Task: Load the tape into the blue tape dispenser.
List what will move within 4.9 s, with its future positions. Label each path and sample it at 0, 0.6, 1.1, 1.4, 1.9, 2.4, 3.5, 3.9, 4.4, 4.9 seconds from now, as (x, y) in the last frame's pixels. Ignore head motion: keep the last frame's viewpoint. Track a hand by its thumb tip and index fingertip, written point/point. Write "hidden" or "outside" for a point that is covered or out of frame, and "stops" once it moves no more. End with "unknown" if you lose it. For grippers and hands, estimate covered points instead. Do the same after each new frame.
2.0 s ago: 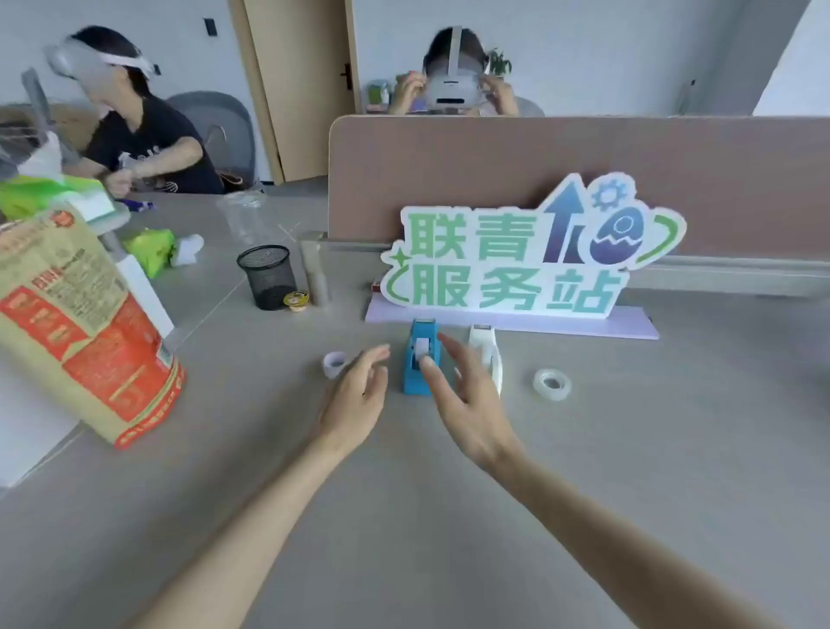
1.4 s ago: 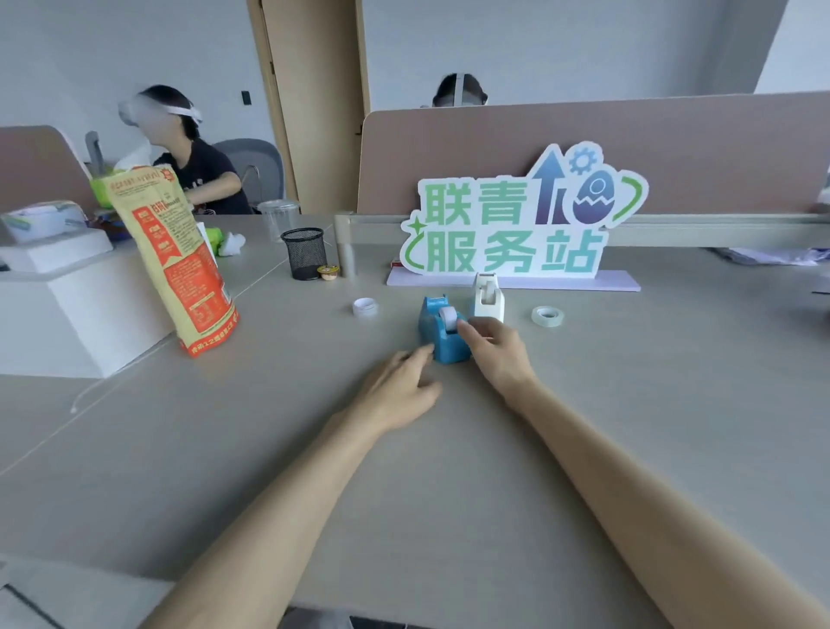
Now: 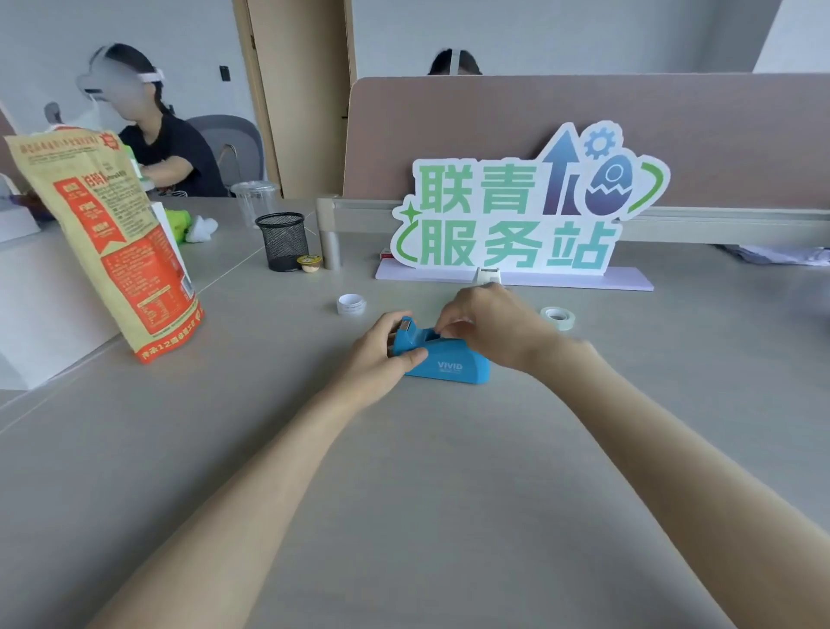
blue tape dispenser: (440, 359) (449, 357) (445, 340) stops
empty lavender-white tape core: hidden hidden (469, 363) (453, 366) (441, 374) (453, 374) (436, 377) stops
small white spindle: hidden hidden (470, 362) (456, 367) (444, 376) (456, 377) (442, 362) (444, 363) (436, 361) (445, 347)
whitish clear tape roll: (351, 305) (351, 305) (351, 305) (351, 305) (351, 305) (351, 305) (351, 305) (351, 305) (357, 322) (403, 293)
left hand: (424, 350)/(414, 315) (419, 353)/(418, 326) (419, 337)/(409, 310) (450, 372)/(440, 364) (441, 371)/(438, 369) (441, 395)/(450, 370) (450, 375)/(442, 352) (385, 335)/(392, 310) (353, 329)/(351, 317) (406, 293)/(405, 301)
right hand: (455, 321)/(438, 328) (469, 324)/(450, 332) (476, 348)/(472, 351) (466, 358)/(463, 355) (451, 380)/(451, 365) (457, 374)/(454, 353) (455, 356)/(456, 322) (450, 370)/(450, 356) (441, 367)/(448, 352) (452, 360)/(453, 348)

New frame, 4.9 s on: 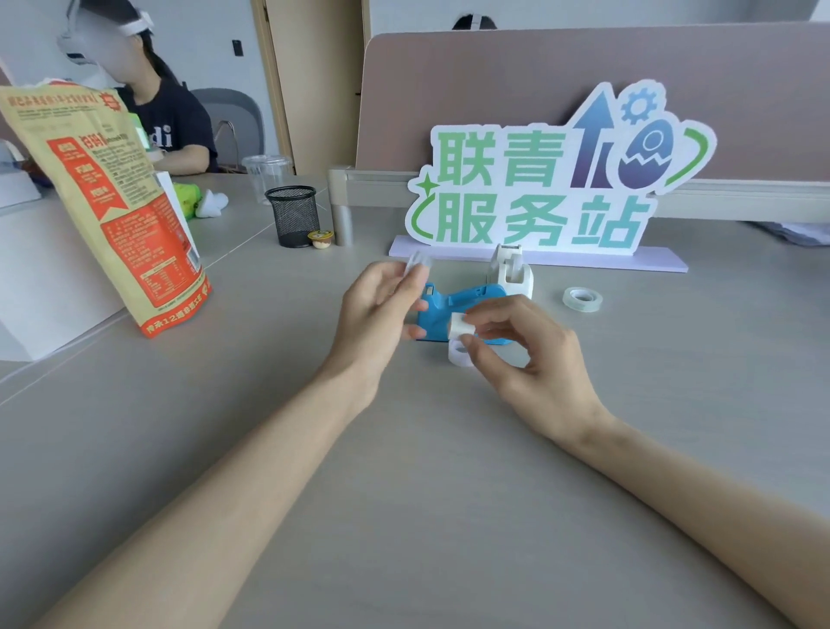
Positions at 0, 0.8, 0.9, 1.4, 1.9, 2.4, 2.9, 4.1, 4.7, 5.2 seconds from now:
small white spindle: (462, 326) (479, 318) (482, 313) (483, 312) (484, 313) (478, 308) (478, 314) (475, 320) (482, 286) (482, 288)
whitish clear tape roll: (418, 266) (469, 306) (470, 305) (463, 301) (471, 306) (477, 307) (478, 314) (474, 320) (482, 282) (482, 285)
left hand: (420, 266)/(419, 275) (459, 300)/(472, 306) (461, 303)/(476, 307) (465, 308)/(473, 314) (466, 309)/(473, 309) (451, 313)/(467, 305) (448, 318)/(460, 305) (454, 317)/(455, 305) (455, 277)/(454, 268) (455, 278)/(455, 271)
right hand: (470, 340)/(471, 326) (487, 327)/(488, 315) (487, 327)/(489, 316) (479, 322)/(489, 310) (477, 326)/(488, 310) (495, 308)/(490, 314) (479, 314)/(480, 311) (478, 331)/(478, 306) (500, 283)/(488, 263) (493, 283)/(487, 272)

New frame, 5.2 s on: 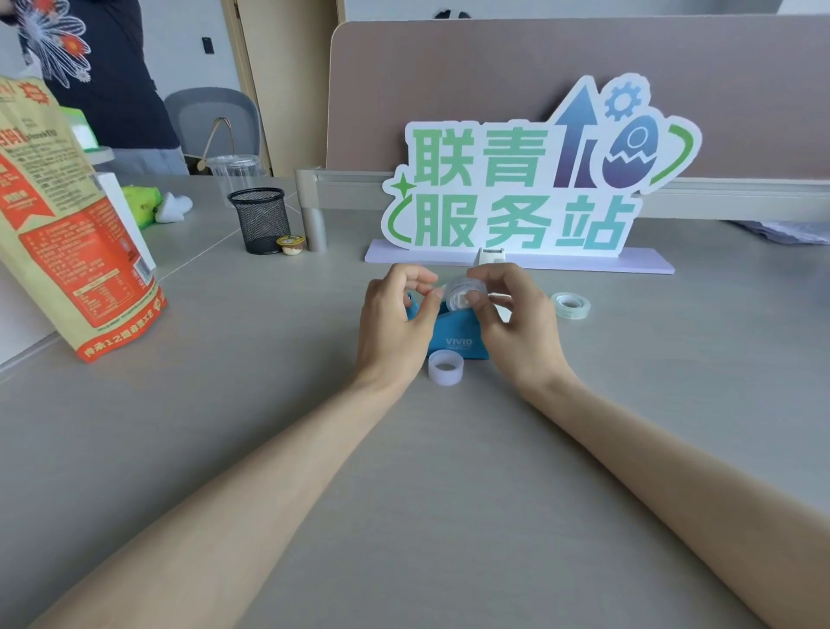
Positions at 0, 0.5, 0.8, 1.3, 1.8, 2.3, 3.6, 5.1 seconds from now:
blue tape dispenser: (455, 331) (455, 331) (455, 331) (455, 331) (455, 331) (438, 331) (433, 329) (416, 328)
whitish clear tape roll: (464, 296) (463, 302) (459, 303) (457, 303) (458, 303) (454, 299) (454, 299) (423, 310)
left hand: (434, 288)/(434, 280) (435, 291)/(433, 282) (433, 292)/(432, 283) (433, 292)/(430, 281) (430, 291)/(428, 277) (393, 284)/(381, 277) (379, 322)/(384, 317) (389, 336)/(388, 312)
right hand: (477, 292)/(469, 281) (476, 297)/(465, 290) (489, 299)/(467, 293) (493, 305)/(461, 294) (490, 305)/(460, 290) (475, 304)/(463, 270) (468, 301)/(466, 271) (449, 350)/(441, 311)

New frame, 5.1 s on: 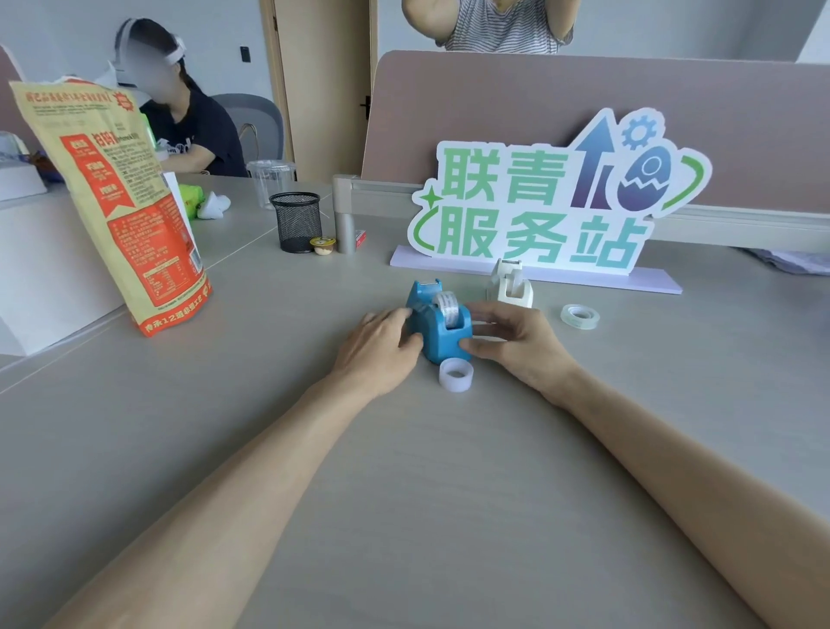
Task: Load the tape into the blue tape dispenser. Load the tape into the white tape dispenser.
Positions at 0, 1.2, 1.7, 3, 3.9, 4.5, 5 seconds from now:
blue tape dispenser: (440, 324) (422, 279) stops
white tape dispenser: (511, 285) (511, 285) (511, 285) (511, 285) (507, 288) (520, 362) (517, 365)
empty lavender-white tape core: (455, 375) (455, 375) (455, 375) (383, 296) (389, 286) stops
whitish clear tape roll: (447, 309) (423, 264) stops
thin translucent tape core: (515, 283) (515, 283) (515, 283) (515, 283) (523, 316) (530, 343) (529, 344)
left hand: (413, 331)/(412, 310) (414, 295)/(407, 299) (417, 336)/(421, 338) (374, 300)/(376, 287) (419, 337)/(421, 328) (455, 355)/(484, 334) (459, 353)/(472, 342)
right hand: (467, 347)/(462, 312) (428, 290)/(441, 267) (480, 347)/(480, 363) (467, 340)/(458, 338) (499, 305)/(533, 251) (537, 376)/(528, 328) (524, 363)/(511, 329)

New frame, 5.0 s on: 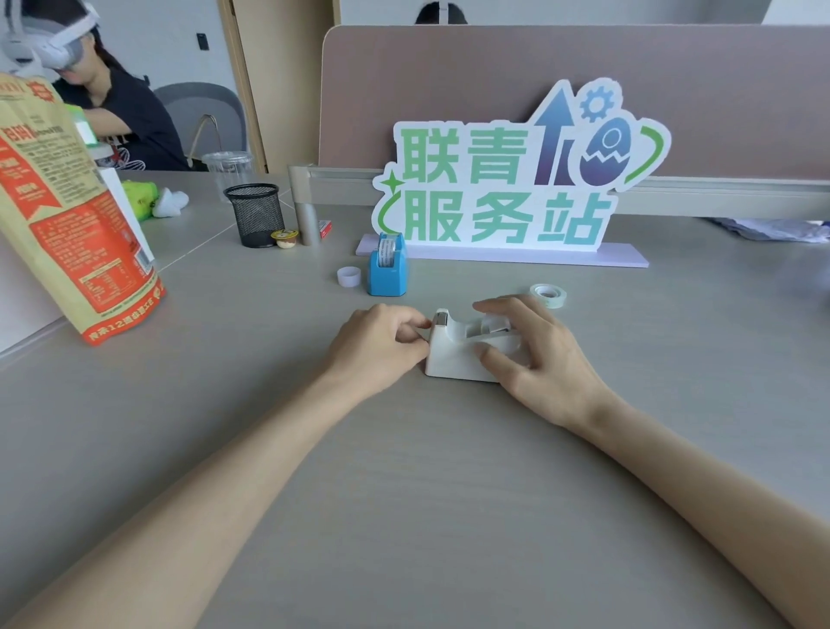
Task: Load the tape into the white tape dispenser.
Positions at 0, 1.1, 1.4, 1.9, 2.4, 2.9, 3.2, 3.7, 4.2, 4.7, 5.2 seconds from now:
white tape dispenser: (471, 350) (477, 340) (455, 321) (459, 313) stops
thin translucent tape core: (493, 327) (529, 297) (491, 337) (482, 356) (479, 352) (465, 364) stops
small white spindle: (493, 331) (527, 300) (490, 338) (477, 359) (464, 348) (457, 327) (459, 329) (468, 336) (493, 333) stops
greenish clear tape roll: (547, 296) (547, 296) (547, 296) (547, 296) (547, 296) (547, 296) (544, 298) (538, 340) (505, 334) stops
left hand: (422, 341)/(435, 329) (441, 335)/(436, 305) (424, 322)/(412, 285) (474, 370)/(470, 351) (456, 356)/(457, 340) (449, 335)/(446, 322) (450, 336)/(449, 321) (459, 345)/(459, 328) (485, 345)/(481, 327) (494, 348)/(484, 329) (485, 353)/(479, 330)
right hand: (485, 347)/(473, 313) (542, 295)/(525, 278) (508, 329)/(503, 323) (482, 354)/(493, 337) (483, 361)/(488, 348) (492, 338)/(488, 336) (540, 312)/(542, 290) (534, 335)/(532, 327) (530, 336)/(508, 324) (524, 346)/(509, 324) (519, 346)/(510, 327)

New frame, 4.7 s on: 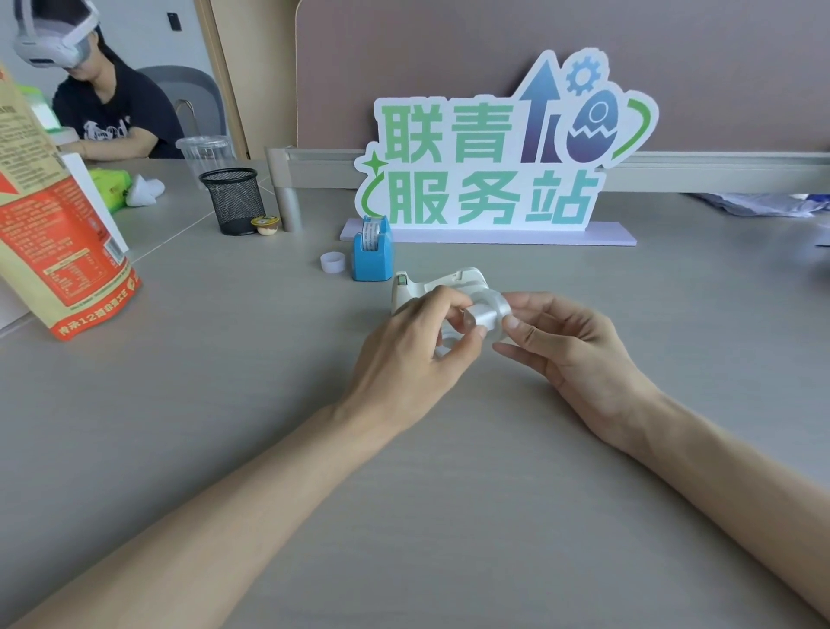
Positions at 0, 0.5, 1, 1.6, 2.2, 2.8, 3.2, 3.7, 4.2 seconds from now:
left hand: (481, 330)/(470, 311) (472, 334)/(465, 311) (471, 336)/(458, 320) (469, 342)/(455, 327) (477, 344)/(453, 330) (479, 339)/(457, 332) (477, 332)/(460, 329) (477, 334)/(464, 326) (467, 325)/(457, 311)
right hand: (511, 326)/(495, 305) (506, 327)/(497, 307) (501, 338)/(492, 309) (490, 345)/(491, 318) (491, 335)/(478, 313) (484, 333)/(475, 310) (486, 330)/(474, 309) (485, 329)/(477, 314) (496, 328)/(486, 308)

